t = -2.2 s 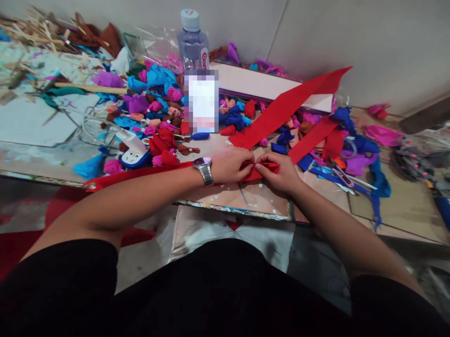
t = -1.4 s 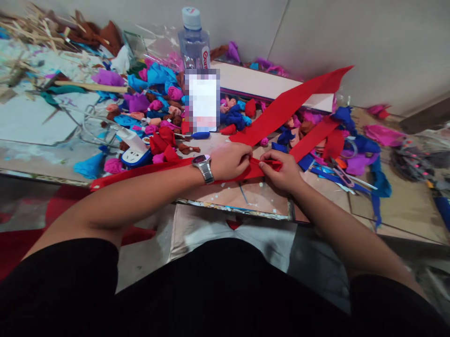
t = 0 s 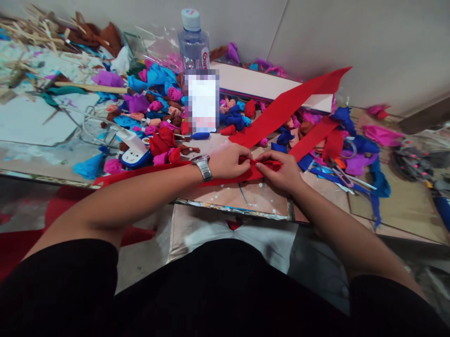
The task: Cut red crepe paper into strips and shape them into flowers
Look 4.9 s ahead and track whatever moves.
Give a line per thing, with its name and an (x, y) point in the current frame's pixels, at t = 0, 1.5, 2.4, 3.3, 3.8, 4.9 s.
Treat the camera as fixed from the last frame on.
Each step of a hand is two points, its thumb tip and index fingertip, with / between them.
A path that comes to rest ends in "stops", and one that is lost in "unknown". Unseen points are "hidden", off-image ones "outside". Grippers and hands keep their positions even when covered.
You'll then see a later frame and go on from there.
right hand: (256, 164)/(256, 163) (265, 154)/(261, 155) (266, 170)/(265, 174) (271, 167)/(264, 151) (270, 157)/(266, 152) (274, 158)/(269, 166)

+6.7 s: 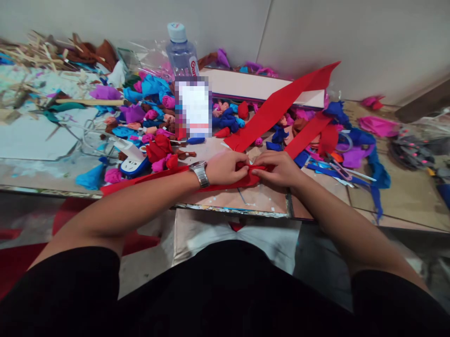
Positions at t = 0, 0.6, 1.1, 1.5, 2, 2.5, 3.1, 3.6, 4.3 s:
long red crepe paper strip: (250, 179) (248, 175) (246, 174) (246, 174) (247, 174) (246, 171) (250, 174) (248, 174) (247, 167)
left hand: (248, 169)/(247, 170) (242, 163)/(249, 167) (241, 162)/(246, 166) (239, 163)/(246, 167) (240, 167)/(247, 168) (239, 165)/(242, 168) (250, 168)/(245, 165) (250, 161)/(248, 164) (239, 155)/(242, 155)
right hand: (252, 174)/(250, 171) (251, 166)/(249, 164) (250, 166)/(247, 165) (251, 166)/(246, 166) (251, 165)/(247, 166) (256, 161)/(250, 162) (253, 162)/(252, 161) (253, 162)/(252, 162) (254, 162)/(255, 163)

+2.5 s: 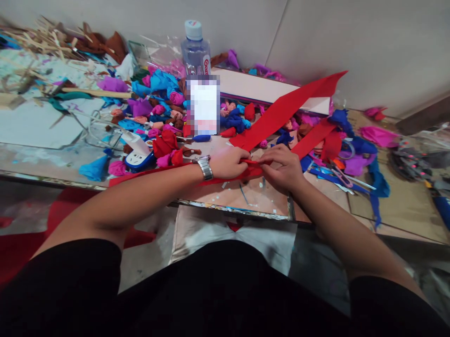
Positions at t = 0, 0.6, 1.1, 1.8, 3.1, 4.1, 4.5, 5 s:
left hand: (244, 165)/(247, 169) (255, 169)/(250, 166) (256, 162)/(253, 165) (244, 155)/(247, 156) (248, 166)/(251, 170) (255, 167)/(248, 173) (254, 167)/(251, 172) (257, 166)/(249, 173)

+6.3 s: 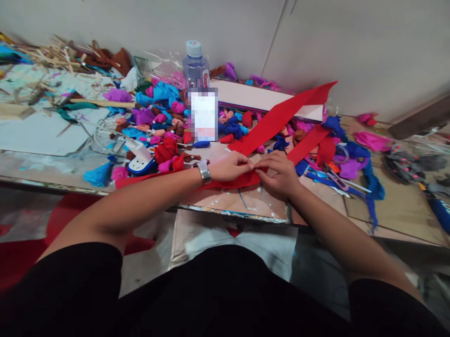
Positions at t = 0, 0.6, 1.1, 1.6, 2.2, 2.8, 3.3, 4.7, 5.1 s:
left hand: (255, 167)/(250, 175) (244, 167)/(251, 172) (244, 164)/(247, 167) (248, 168)/(250, 168) (247, 168)/(249, 166) (242, 166)/(249, 169) (245, 174)/(248, 174) (253, 170)/(247, 175) (255, 167)/(250, 174)

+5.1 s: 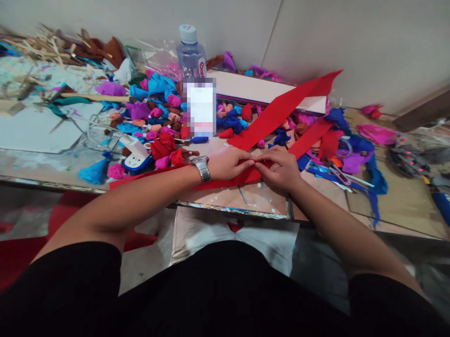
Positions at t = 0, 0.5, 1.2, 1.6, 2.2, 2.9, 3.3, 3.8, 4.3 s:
left hand: (255, 162)/(249, 169) (254, 164)/(249, 171) (252, 163)/(247, 172) (242, 158)/(246, 166) (252, 162)/(247, 169) (257, 160)/(249, 169) (254, 162)/(248, 169) stops

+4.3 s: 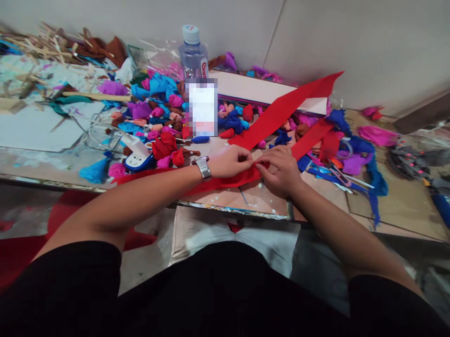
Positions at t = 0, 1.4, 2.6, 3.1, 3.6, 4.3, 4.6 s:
left hand: (254, 163)/(248, 170) (254, 169)/(253, 169) (255, 167)/(253, 169) (255, 167)/(253, 168) (245, 158)/(247, 159) (251, 166)/(249, 171) (246, 165)/(249, 169)
right hand: (256, 164)/(254, 164) (257, 166)/(257, 166) (257, 167)/(257, 167) (257, 167)/(258, 167) (262, 161)/(264, 163) (255, 166)/(253, 165) (255, 166)/(253, 165)

